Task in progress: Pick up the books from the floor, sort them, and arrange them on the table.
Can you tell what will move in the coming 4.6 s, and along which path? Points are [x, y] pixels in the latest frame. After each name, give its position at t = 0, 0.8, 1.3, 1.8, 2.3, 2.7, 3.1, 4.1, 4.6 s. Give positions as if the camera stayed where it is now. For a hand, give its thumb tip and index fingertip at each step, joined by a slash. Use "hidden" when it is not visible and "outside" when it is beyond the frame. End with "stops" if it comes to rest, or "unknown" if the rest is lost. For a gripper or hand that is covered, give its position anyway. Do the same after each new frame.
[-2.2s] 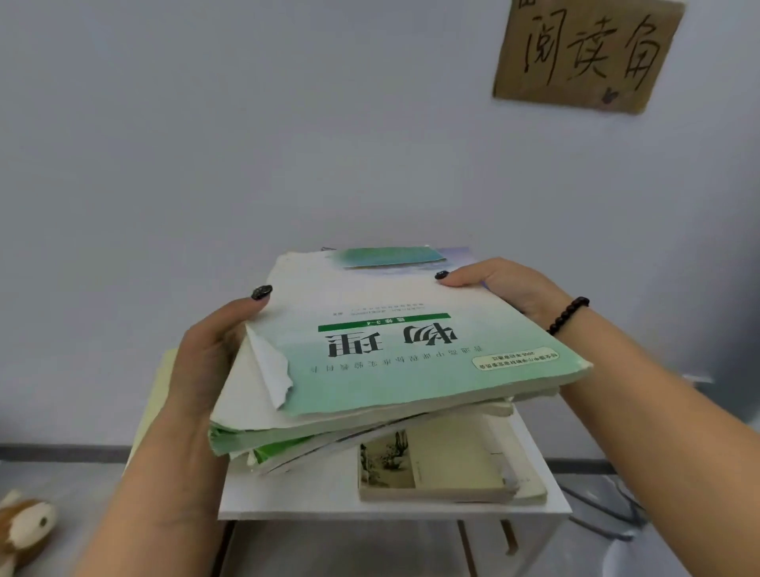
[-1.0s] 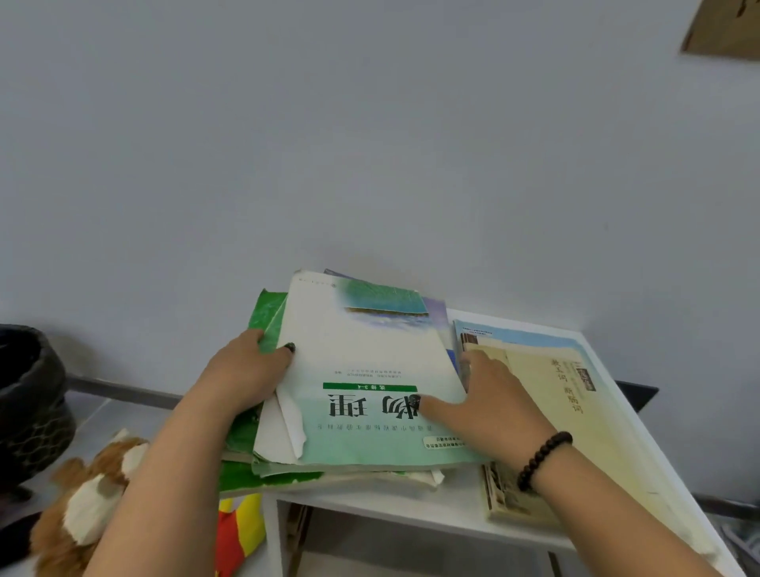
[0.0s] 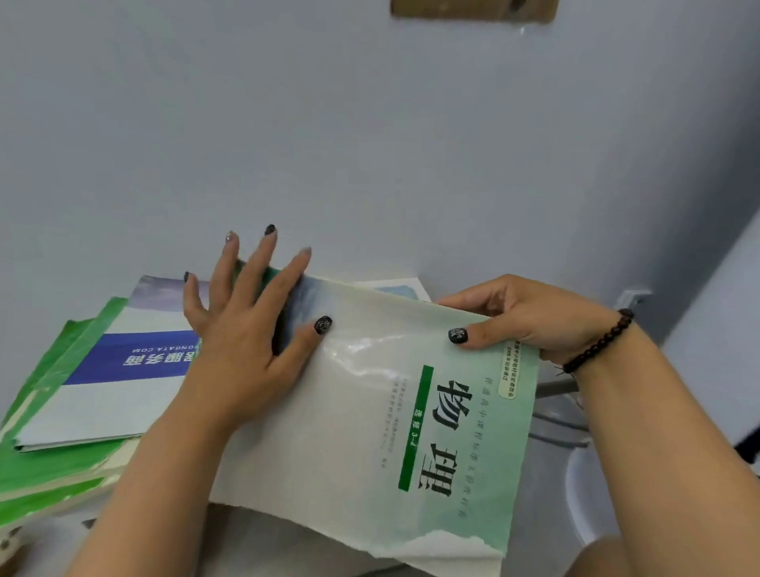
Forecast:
green and white physics textbook: [374, 410] [398, 362] [336, 338] [334, 349] [338, 349] [340, 341] [341, 345] [342, 366] [331, 371]
blue and white AI brochure: [131, 363] [131, 363] [131, 363] [131, 363] [131, 363] [131, 363] [131, 363] [185, 304] [322, 323]
left hand: [321, 315]/[312, 256] [302, 315]/[298, 351] [266, 305]/[272, 336] [272, 316]/[270, 345] [280, 312]/[271, 345] [283, 310]/[271, 347] [271, 320]/[289, 342] [117, 298]/[85, 273] [306, 347]/[295, 336]
right hand: [453, 344]/[418, 321] [457, 297]/[484, 264] [408, 287]/[429, 284] [438, 276]/[453, 316] [439, 285]/[451, 317] [469, 290]/[476, 317] [414, 325]/[405, 322] [408, 325]/[428, 317] [396, 299]/[403, 285]

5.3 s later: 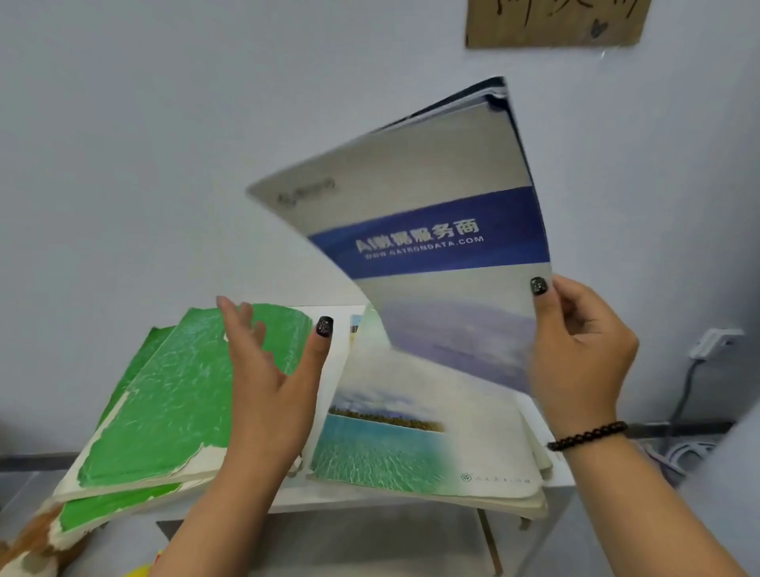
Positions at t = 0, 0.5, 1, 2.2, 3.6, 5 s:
green and white physics textbook: [427, 410] [427, 410] [427, 410] [413, 302] [492, 133] [486, 143]
blue and white AI brochure: [433, 244] [384, 371] [418, 386] [432, 402] [463, 284] [475, 297]
worn green textbook: [190, 399] [190, 399] [190, 399] [190, 399] [190, 399] [210, 327]
left hand: [326, 324]/[227, 291] [292, 359]/[308, 358] [340, 387]/[344, 404] [378, 394]/[334, 414] [359, 320]/[353, 316] [204, 333]/[213, 344]
right hand: [543, 280]/[534, 277] [447, 387]/[450, 405] [484, 384]/[490, 376] [491, 420]/[499, 410] [484, 329]/[498, 311] [496, 324]/[511, 307]

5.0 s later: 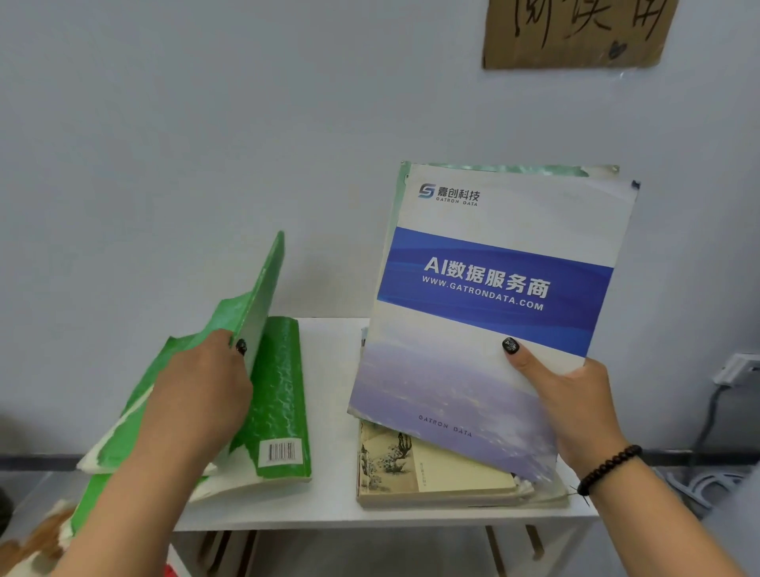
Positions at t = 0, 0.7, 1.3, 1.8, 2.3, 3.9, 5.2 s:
green and white physics textbook: [505, 170] [467, 155] [445, 147] [462, 140] [535, 167] [383, 495] [486, 442]
blue and white AI brochure: [489, 315] [496, 310] [493, 300] [462, 299] [491, 316] [443, 389] [509, 343]
worn green textbook: [226, 339] [423, 213] [412, 236] [338, 149] [364, 157] [426, 516] [425, 308]
worn green textbook: [249, 410] [249, 410] [249, 410] [249, 410] [249, 410] [201, 412] [248, 327]
left hand: [220, 344]/[228, 355] [386, 327]/[421, 311] [438, 332]/[416, 318] [419, 325]/[393, 297] [453, 373]/[435, 335] [302, 492]/[275, 404] unknown
right hand: [511, 344]/[526, 327] [523, 344]/[512, 322] [505, 340]/[513, 318] [507, 334]/[580, 259] [556, 368]/[534, 310] [477, 388]/[469, 386] unknown

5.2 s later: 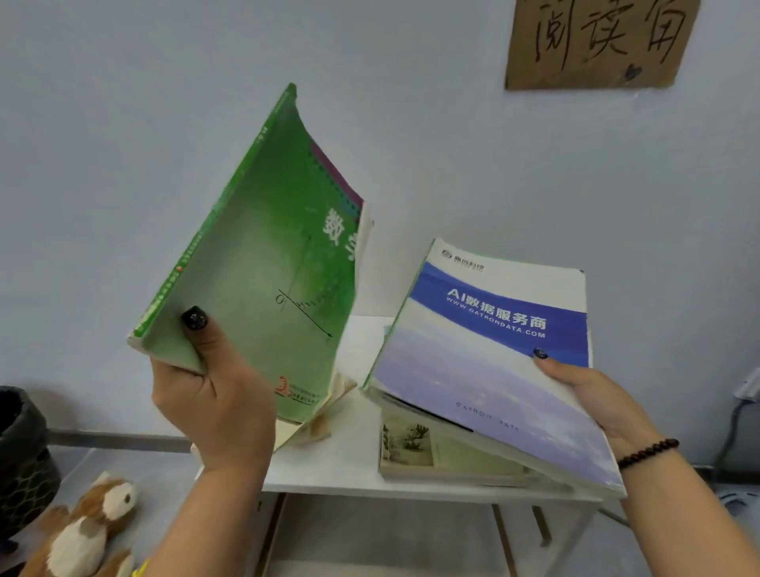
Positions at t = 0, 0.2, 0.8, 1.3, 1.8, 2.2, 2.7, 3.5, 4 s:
green and white physics textbook: [498, 423] [514, 416] [431, 437] [416, 479] [416, 484] [420, 485] [451, 381] [507, 194] [523, 183]
blue and white AI brochure: [522, 338] [532, 331] [456, 376] [431, 388] [431, 397] [436, 394] [454, 353] [474, 311] [484, 308]
worn green textbook: [447, 302] [447, 276] [419, 440] [416, 486] [415, 490] [420, 491] [451, 378] [508, 175] [524, 168]
worn green textbook: [296, 312] [307, 297] [451, 461] [427, 484] [432, 489] [441, 490] [482, 388] [565, 179] [584, 176]

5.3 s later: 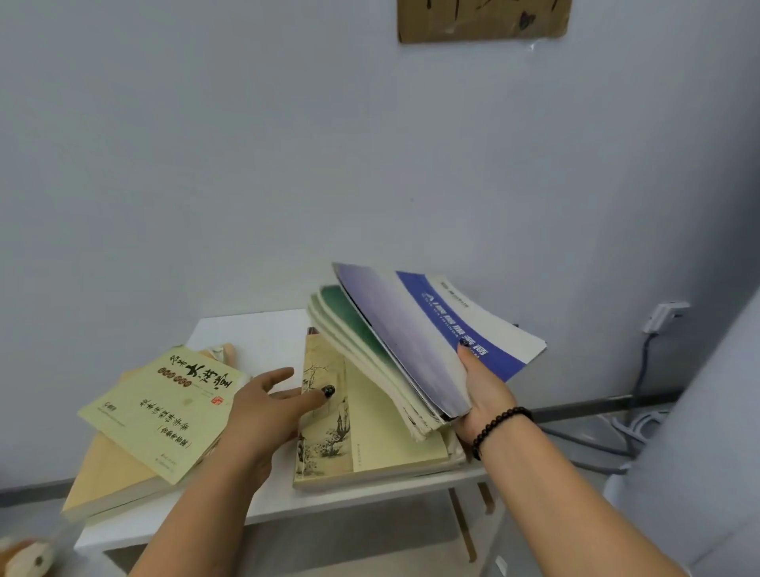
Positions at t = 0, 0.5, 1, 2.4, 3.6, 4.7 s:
green and white physics textbook: [362, 333] [355, 343] [352, 348] [419, 398] [411, 494] [418, 479]
blue and white AI brochure: [433, 333] [423, 337] [418, 339] [480, 334] [428, 466] [439, 454]
worn green textbook: [362, 366] [355, 375] [347, 379] [436, 426] [406, 503] [413, 486]
beige illustrated poetry books: [362, 422] [373, 417] [365, 426] [199, 318] [384, 374] [394, 358]
left hand: [329, 393]/[298, 370] [321, 371]/[320, 370] [333, 399]/[338, 397] [166, 346]/[181, 328] [372, 401]/[358, 366] [334, 344]/[345, 357]
right hand: [453, 337]/[446, 349] [446, 340]/[439, 352] [444, 338]/[437, 350] [506, 328]/[506, 335] [435, 341]/[456, 367] [439, 345]/[448, 361]

